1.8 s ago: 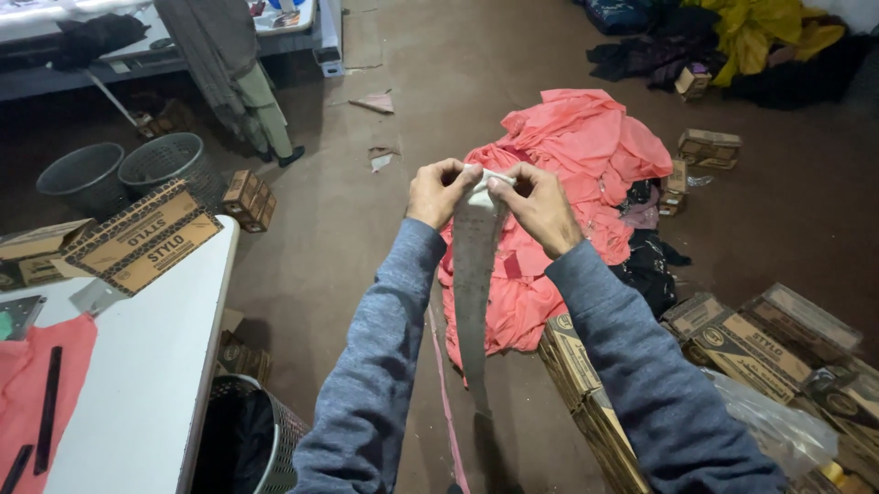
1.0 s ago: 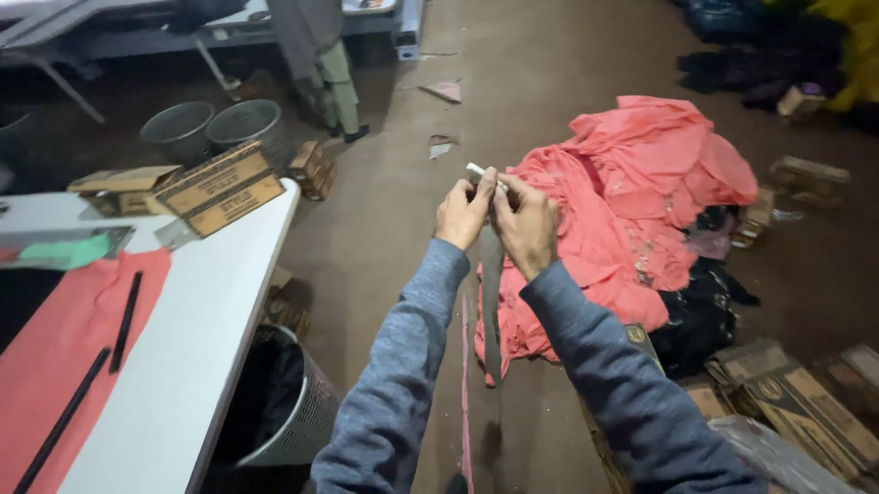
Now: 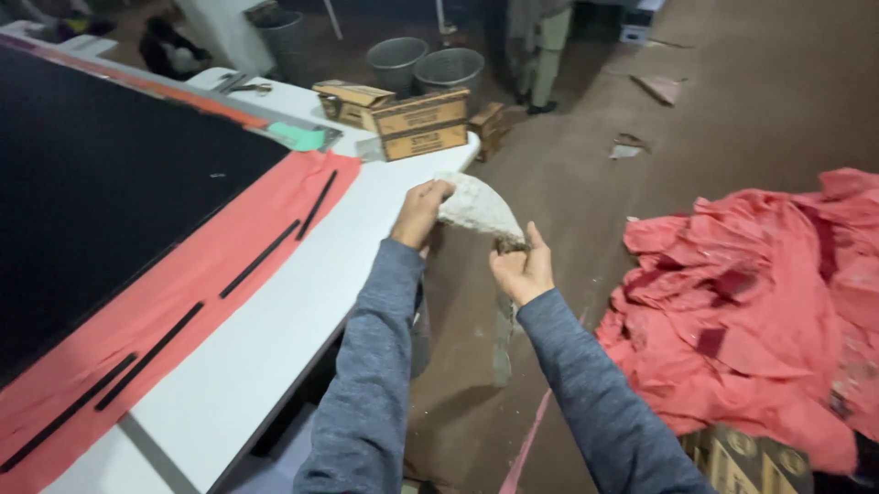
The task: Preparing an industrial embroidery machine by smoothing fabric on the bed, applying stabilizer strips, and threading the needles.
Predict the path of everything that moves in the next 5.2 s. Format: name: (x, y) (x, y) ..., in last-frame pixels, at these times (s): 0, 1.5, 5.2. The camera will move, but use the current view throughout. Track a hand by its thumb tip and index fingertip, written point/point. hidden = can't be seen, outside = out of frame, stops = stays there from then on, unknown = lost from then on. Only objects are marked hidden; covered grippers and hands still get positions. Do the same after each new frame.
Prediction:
long off-white stabilizer strip: (503, 236) (145, 220) (256, 277)
left hand: (457, 188)/(459, 192) outside unknown
right hand: (531, 214)/(508, 224) (250, 139)/(240, 137) (317, 142)/(329, 135)

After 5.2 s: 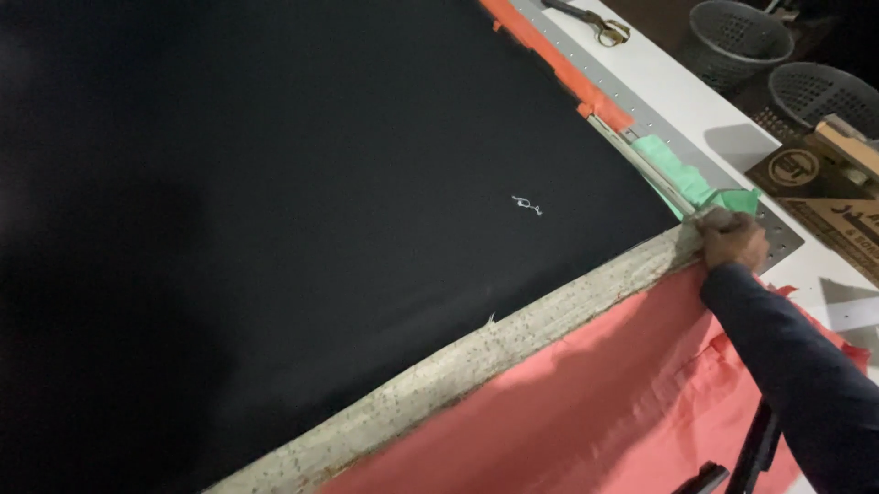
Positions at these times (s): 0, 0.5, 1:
long off-white stabilizer strip: (460, 365) (446, 375) (398, 395)
right hand: (699, 221)/(727, 218) (671, 249)/(684, 220) (562, 289)/(567, 281)

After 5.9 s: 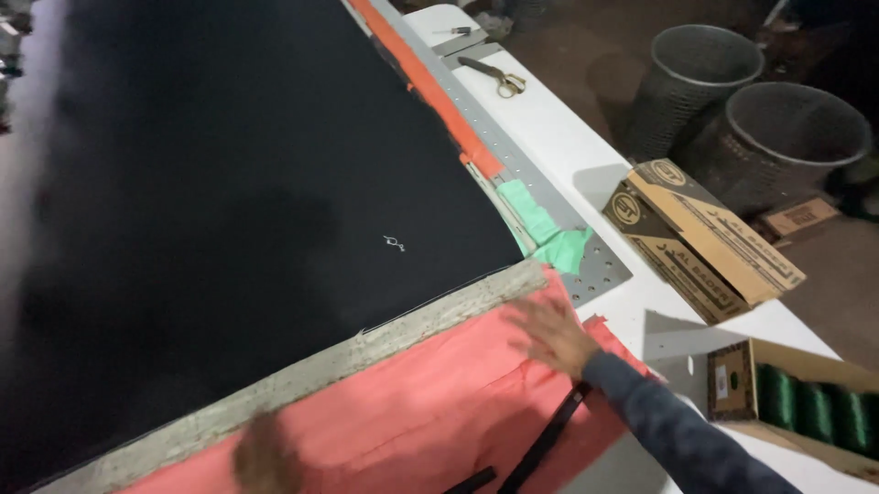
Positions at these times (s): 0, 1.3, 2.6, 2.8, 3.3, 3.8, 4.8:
long black frame clip: (545, 439) (468, 308) (452, 308) (452, 306) (453, 308) (457, 307) (458, 299)
left hand: (304, 481)/(294, 451) (487, 399)/(493, 381) (434, 323)/(434, 315) (433, 327)/(432, 317) (434, 329)/(434, 317) (446, 285)/(417, 264) (460, 302)/(450, 276)
right hand: (520, 351)/(504, 321) (475, 309)/(453, 303) (473, 309)/(461, 303) (478, 307)/(479, 292) (474, 317)/(470, 309) (481, 310)/(471, 307) (472, 304)/(467, 301)

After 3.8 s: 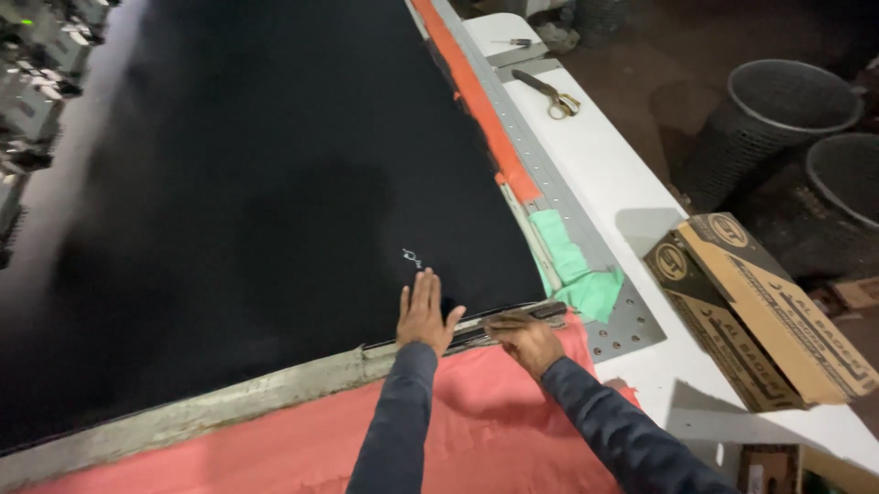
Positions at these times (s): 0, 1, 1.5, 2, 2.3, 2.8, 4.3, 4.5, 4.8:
left hand: (463, 306)/(436, 278) (475, 326)/(469, 297) (466, 335)/(473, 326) (471, 327)/(474, 322) (468, 325)/(471, 326) (458, 309)/(437, 280) (446, 307)/(418, 283) (455, 315)/(445, 288) (451, 312)/(430, 288)
right hand: (496, 338)/(485, 333) (486, 330)/(482, 327) (489, 327)/(484, 323) (487, 325)/(483, 320) (486, 322)/(481, 318) (479, 338)/(479, 339) (460, 293)/(466, 263) (451, 301)/(461, 266) (454, 315)/(461, 280)

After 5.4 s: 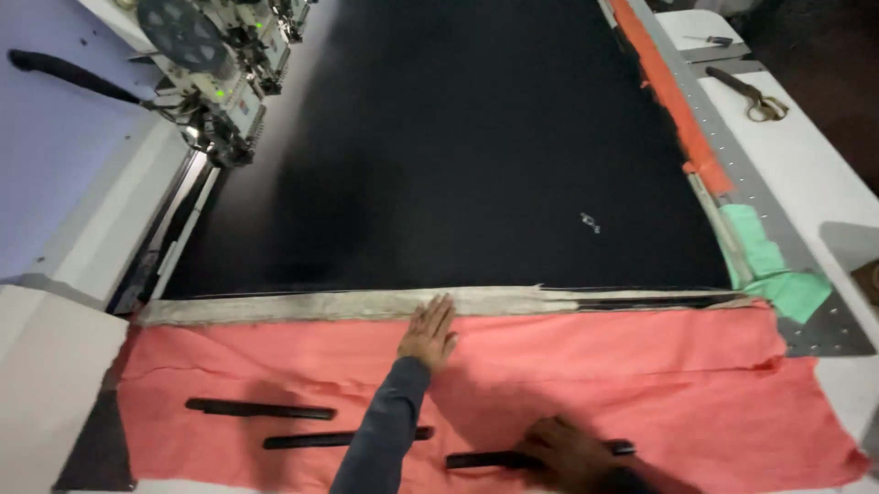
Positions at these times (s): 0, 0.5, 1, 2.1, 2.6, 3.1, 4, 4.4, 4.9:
long black frame clip: (529, 457) (544, 423) (525, 304) (493, 311) (496, 320) (511, 317) stops
left hand: (457, 336)/(455, 308) (453, 374)/(464, 344) (457, 422)/(482, 393) (459, 397)/(472, 387) (481, 286)/(461, 252) (469, 280)/(456, 257) (477, 276)/(462, 254) (356, 302)/(359, 281) (189, 317)/(202, 303)
right hand: (527, 474)/(514, 450) (543, 425)/(541, 427) (496, 305)/(492, 290) (483, 314)/(472, 304) (481, 324)/(480, 318) (495, 258)/(500, 268) (474, 299)/(483, 272) (436, 319)/(435, 300) (264, 425)/(260, 403)

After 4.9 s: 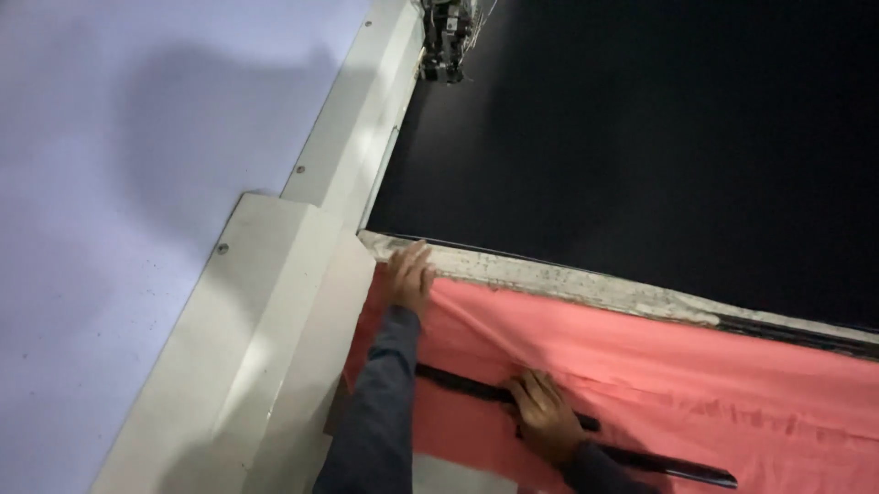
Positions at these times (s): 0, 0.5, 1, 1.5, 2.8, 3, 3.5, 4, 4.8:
long black frame clip: (501, 395) (531, 281) (464, 271) (448, 272) (439, 269) (436, 254) (436, 254) (434, 262) (436, 272)
left hand: (426, 267)/(432, 252) (400, 261)/(398, 246) (400, 248)/(395, 241) (415, 232)/(407, 232) (418, 225)/(400, 201) (416, 226)/(398, 205) (413, 225)/(397, 206) (414, 235)/(399, 252) (417, 219)/(411, 211)
right hand: (511, 412)/(508, 386) (532, 299)/(528, 276) (463, 276)/(455, 267) (453, 281)/(440, 270) (437, 278)/(426, 264) (438, 198)/(426, 206) (426, 231)/(429, 232) (424, 275)/(423, 270) (424, 286)/(418, 277)

